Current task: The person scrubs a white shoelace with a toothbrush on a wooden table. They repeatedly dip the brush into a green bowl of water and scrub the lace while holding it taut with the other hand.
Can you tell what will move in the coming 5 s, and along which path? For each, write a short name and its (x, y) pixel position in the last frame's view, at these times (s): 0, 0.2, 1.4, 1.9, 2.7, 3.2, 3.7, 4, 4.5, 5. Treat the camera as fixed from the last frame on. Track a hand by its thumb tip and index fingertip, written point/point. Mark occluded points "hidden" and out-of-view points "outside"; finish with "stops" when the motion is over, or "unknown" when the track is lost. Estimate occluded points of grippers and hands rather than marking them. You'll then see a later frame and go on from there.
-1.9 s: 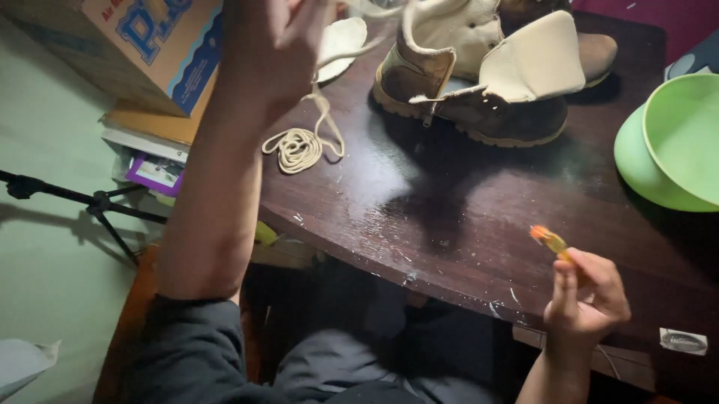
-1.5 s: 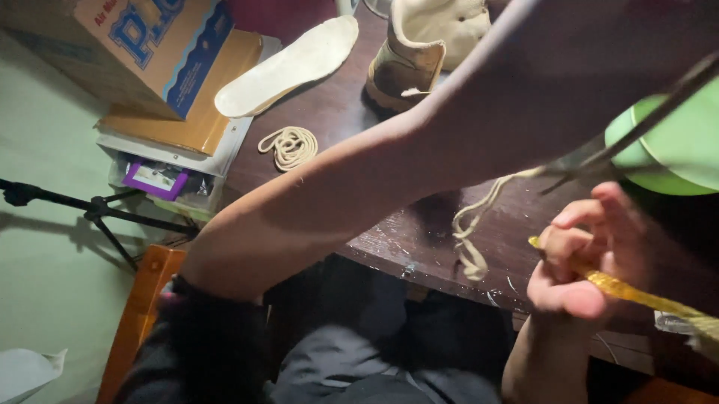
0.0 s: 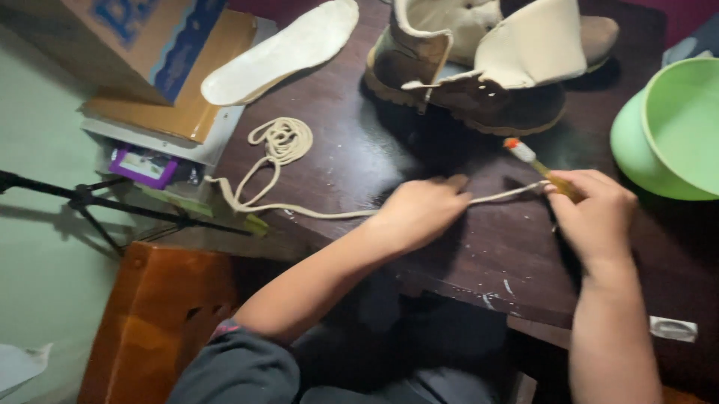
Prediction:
yellow toothbrush: (553, 180) (519, 189) (718, 159) (641, 181) (491, 226) (488, 230) (496, 230) (534, 229) (519, 235) (522, 229)
white shoelace: (351, 214) (311, 249) (476, 200) (476, 202) (481, 200) (483, 202) (459, 210) (469, 210) stops
left hand: (446, 206)/(450, 207) (405, 226)/(412, 227) (453, 220)/(453, 216) (452, 216)/(454, 215) (452, 214)/(439, 227) (449, 214)/(440, 225) stops
right hand: (549, 188)/(549, 175) (523, 194)/(519, 183) outside unknown

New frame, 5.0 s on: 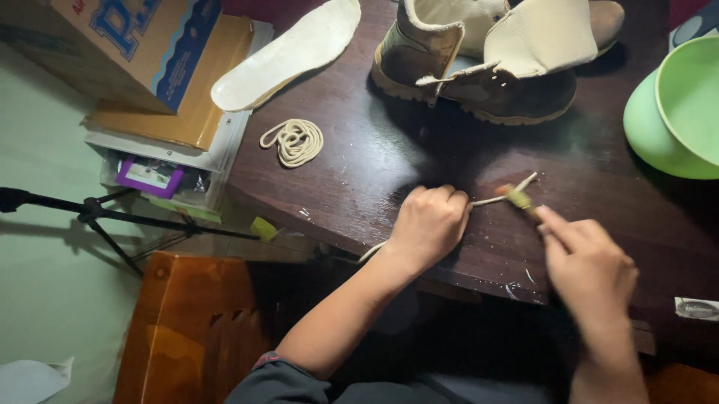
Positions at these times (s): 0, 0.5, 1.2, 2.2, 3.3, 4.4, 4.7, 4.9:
yellow toothbrush: (538, 218) (526, 225) (566, 175) (590, 211) (536, 221) (548, 219) (515, 221) (525, 221)
white shoelace: (483, 202) (476, 204) (486, 199) (470, 204) (466, 204) (466, 202) (458, 203) (454, 205)
left hand: (466, 205)/(454, 214) (468, 204)/(455, 214) (470, 204)/(458, 212) (448, 206)/(437, 212) (449, 206)/(435, 214) (444, 205)/(436, 209) (444, 205)/(436, 210) (434, 213)/(427, 215)
right hand: (546, 234)/(545, 210) (536, 241)/(533, 215) (557, 183)/(543, 172) (583, 221)/(563, 203) (546, 243)/(527, 206) (550, 237)/(529, 204) (521, 240)/(502, 206) (526, 234)/(506, 207)

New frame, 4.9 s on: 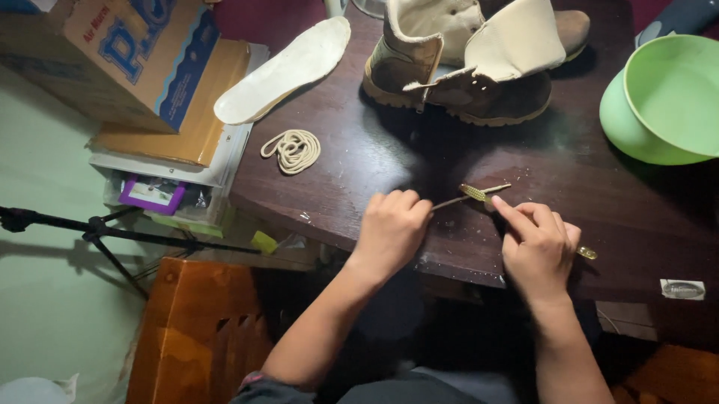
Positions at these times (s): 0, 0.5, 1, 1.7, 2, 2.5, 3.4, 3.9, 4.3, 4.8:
yellow toothbrush: (515, 215) (539, 202) (529, 198) (508, 217) (542, 204) (534, 203) (502, 220) (499, 217) (499, 217) (562, 200)
white shoelace: (446, 203) (468, 175) (471, 188) (491, 184) (479, 188) (476, 191) (492, 182) (493, 184) (455, 204) (479, 172)
left hand: (427, 212)/(421, 214) (444, 203)/(439, 205) (454, 197)/(446, 204) (456, 196)/(445, 206) (452, 196)/(444, 207) (451, 196)/(444, 207) (452, 200)/(449, 203) (450, 203)/(450, 202) (423, 222)/(416, 222) (445, 205)/(445, 209)
right hand: (516, 228)/(496, 203) (541, 216)/(532, 192) (529, 211)/(510, 188) (519, 230)/(504, 198) (548, 221)/(534, 191) (543, 229)/(530, 196) (519, 238)/(502, 208) (509, 232)/(494, 207) (508, 231)/(494, 207) (561, 218)/(560, 193)

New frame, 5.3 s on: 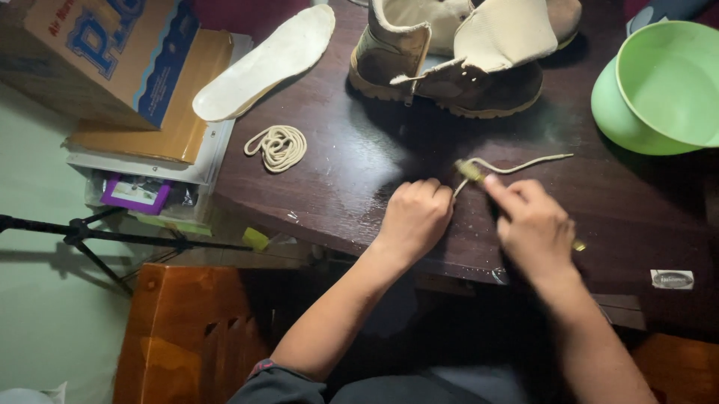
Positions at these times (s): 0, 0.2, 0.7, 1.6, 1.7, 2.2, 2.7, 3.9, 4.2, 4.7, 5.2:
yellow toothbrush: (503, 194) (531, 180) (539, 188) (546, 198) (547, 199) (553, 192) (550, 193) (521, 207) (554, 191) (545, 191) (561, 188)
white shoelace: (490, 167) (481, 174) (480, 181) (484, 185) (484, 185) (485, 184) (485, 183) (477, 188) (485, 182) (484, 183) (470, 194)
left hand: (448, 197)/(439, 207) (446, 197)/(438, 208) (446, 196)/(437, 208) (446, 197)/(437, 208) (445, 198)/(437, 208) (445, 196)/(436, 209) (446, 198)/(435, 207) (447, 198)/(436, 207) (446, 198)/(435, 208) (447, 198)/(435, 209) (411, 222)/(403, 226)
right hand: (504, 212)/(490, 181) (529, 194)/(519, 170) (536, 195)/(526, 176) (549, 217)/(539, 190) (547, 216)/(538, 190) (556, 208)/(548, 182) (552, 210)/(546, 186) (535, 233)/(520, 197) (558, 210)/(549, 185) (550, 212)/(539, 184) (565, 199)/(559, 177)

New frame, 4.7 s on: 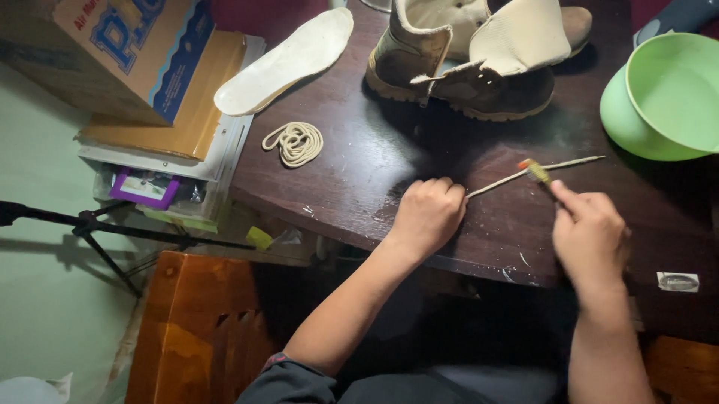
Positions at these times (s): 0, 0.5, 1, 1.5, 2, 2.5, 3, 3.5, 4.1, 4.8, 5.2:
yellow toothbrush: (558, 193) (574, 190) (594, 185) (562, 205) (522, 228) (514, 232) (517, 227) (511, 233) (520, 233) (567, 207) (535, 223)
white shoelace: (501, 182) (488, 192) (515, 203) (514, 193) (529, 187) (524, 184) (523, 186) (521, 188) (525, 189) (512, 189) (524, 185)
left hand: (463, 196)/(451, 206) (428, 219)/(420, 222) (464, 196)/(467, 200) (467, 195)/(466, 197) (473, 204)/(461, 212) stops
right hand: (563, 213)/(553, 186) (578, 201)/(573, 180) (596, 200)/(598, 179) (571, 221)/(562, 197) (538, 244)/(525, 215) (527, 246)/(515, 214) (533, 243)/(518, 211) (530, 253)/(514, 217) (539, 251)/(525, 220) (571, 225)/(563, 200) (544, 240)/(532, 210)

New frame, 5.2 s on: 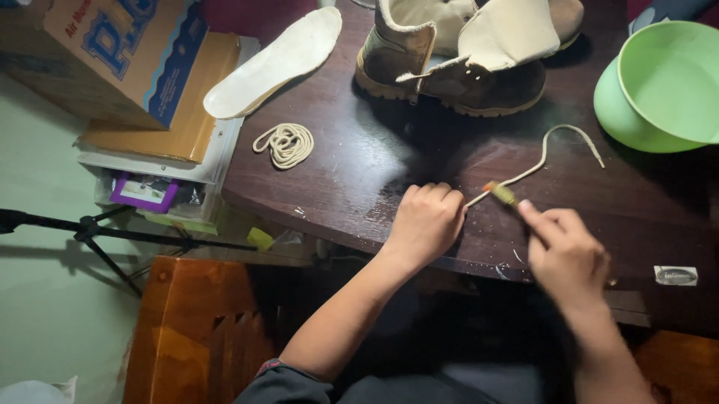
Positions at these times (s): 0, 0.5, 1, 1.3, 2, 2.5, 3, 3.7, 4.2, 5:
yellow toothbrush: (528, 218) (536, 209) (527, 219) (574, 188) (533, 200) (536, 204) (547, 196) (521, 221) (502, 225) (529, 216)
white shoelace: (515, 180) (518, 176) (514, 179) (509, 177) (511, 155) (510, 147) (502, 180) (521, 172) (524, 177) (530, 183)
right hand: (538, 235)/(525, 205) (550, 233)/(536, 202) (537, 236)/(523, 204) (581, 199)/(576, 177) (542, 212)/(532, 193) (543, 220)/(535, 198) (557, 215)/(545, 188) (531, 240)/(519, 208) (514, 242)/(502, 213) (541, 238)/(530, 208)

